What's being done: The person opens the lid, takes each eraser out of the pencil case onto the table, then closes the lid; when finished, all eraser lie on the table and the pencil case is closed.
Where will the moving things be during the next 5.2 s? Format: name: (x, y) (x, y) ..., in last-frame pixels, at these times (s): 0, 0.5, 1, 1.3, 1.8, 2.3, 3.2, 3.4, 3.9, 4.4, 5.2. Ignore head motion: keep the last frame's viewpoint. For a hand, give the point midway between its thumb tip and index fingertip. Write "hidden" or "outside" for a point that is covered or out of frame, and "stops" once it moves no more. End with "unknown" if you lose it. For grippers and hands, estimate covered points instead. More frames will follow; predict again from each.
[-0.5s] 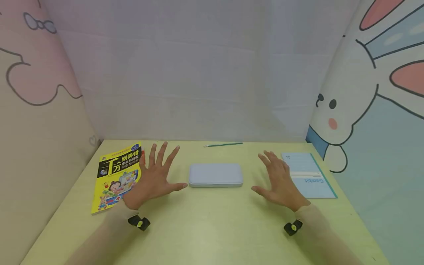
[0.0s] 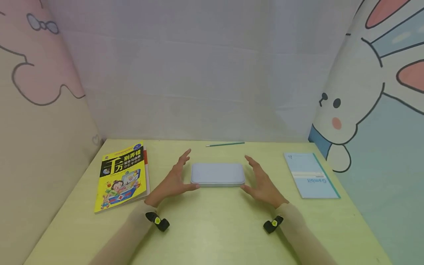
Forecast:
pale lavender pencil case with hinged lid: (218, 174) (218, 174) (218, 173) (217, 172) (217, 171) (219, 171) (218, 169) (219, 167) stops
left hand: (194, 168) (195, 170) (197, 171) (202, 172) (206, 170) (197, 168) (195, 168) (196, 168) (196, 168) (197, 168) (202, 171)
right hand: (243, 171) (237, 172) (235, 173) (231, 172) (228, 170) (235, 166) (234, 154) (233, 150) (235, 143) (239, 151) (240, 152)

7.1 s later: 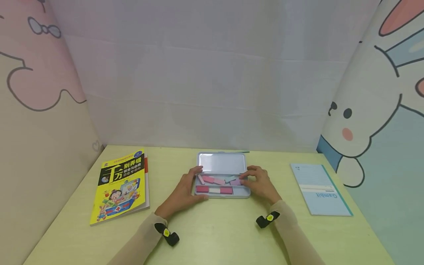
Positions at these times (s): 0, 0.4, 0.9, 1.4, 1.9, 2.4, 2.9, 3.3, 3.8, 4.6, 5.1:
purple eraser: (236, 183) (236, 183) (236, 183) (240, 178) (259, 163) (262, 172) (256, 174) stops
right hand: (240, 181) (241, 181) (239, 182) (244, 176) (262, 162) (265, 169) (259, 170) (260, 170) (261, 168) (239, 173) (230, 179)

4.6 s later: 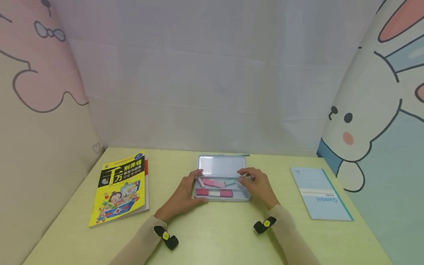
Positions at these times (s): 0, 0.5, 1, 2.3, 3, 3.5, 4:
mint green eraser: (230, 182) (228, 182) (229, 182) (239, 170) (268, 171) (270, 176) (269, 176)
right hand: (239, 176) (230, 182) (231, 183) (240, 170) (269, 168) (272, 173) (271, 174)

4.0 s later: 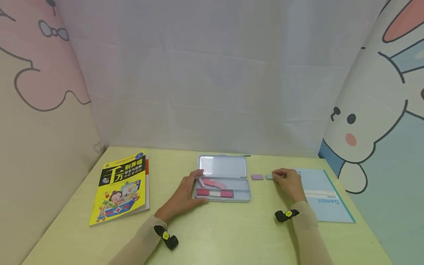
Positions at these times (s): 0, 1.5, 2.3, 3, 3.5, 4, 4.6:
right hand: (272, 174) (269, 167) (255, 170) (238, 177) (230, 183) (223, 186) (222, 186)

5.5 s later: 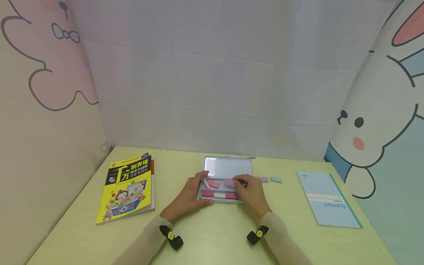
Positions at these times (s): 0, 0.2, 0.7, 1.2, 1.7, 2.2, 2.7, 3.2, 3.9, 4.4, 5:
light pink eraser: (229, 183) (234, 180) (246, 178) (258, 181) (265, 186) stops
right hand: (233, 181) (238, 179) (250, 176) (262, 178) (269, 183) (266, 186) (264, 181) (257, 178) (243, 180) (236, 198) (237, 199)

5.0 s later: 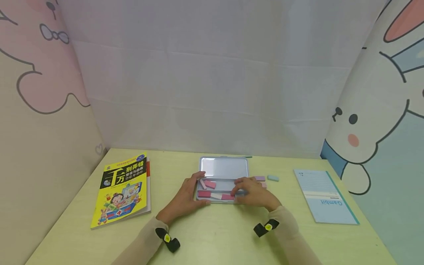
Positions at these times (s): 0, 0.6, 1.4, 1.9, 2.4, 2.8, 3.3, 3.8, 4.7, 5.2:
dark pink eraser: (228, 197) (227, 197) (237, 186) (257, 181) (270, 179) (274, 185) (274, 186) (273, 186) hidden hidden
right hand: (234, 199) (232, 198) (238, 185) (255, 180) (270, 178) (275, 183) (277, 184) (273, 182) (249, 179) (235, 186)

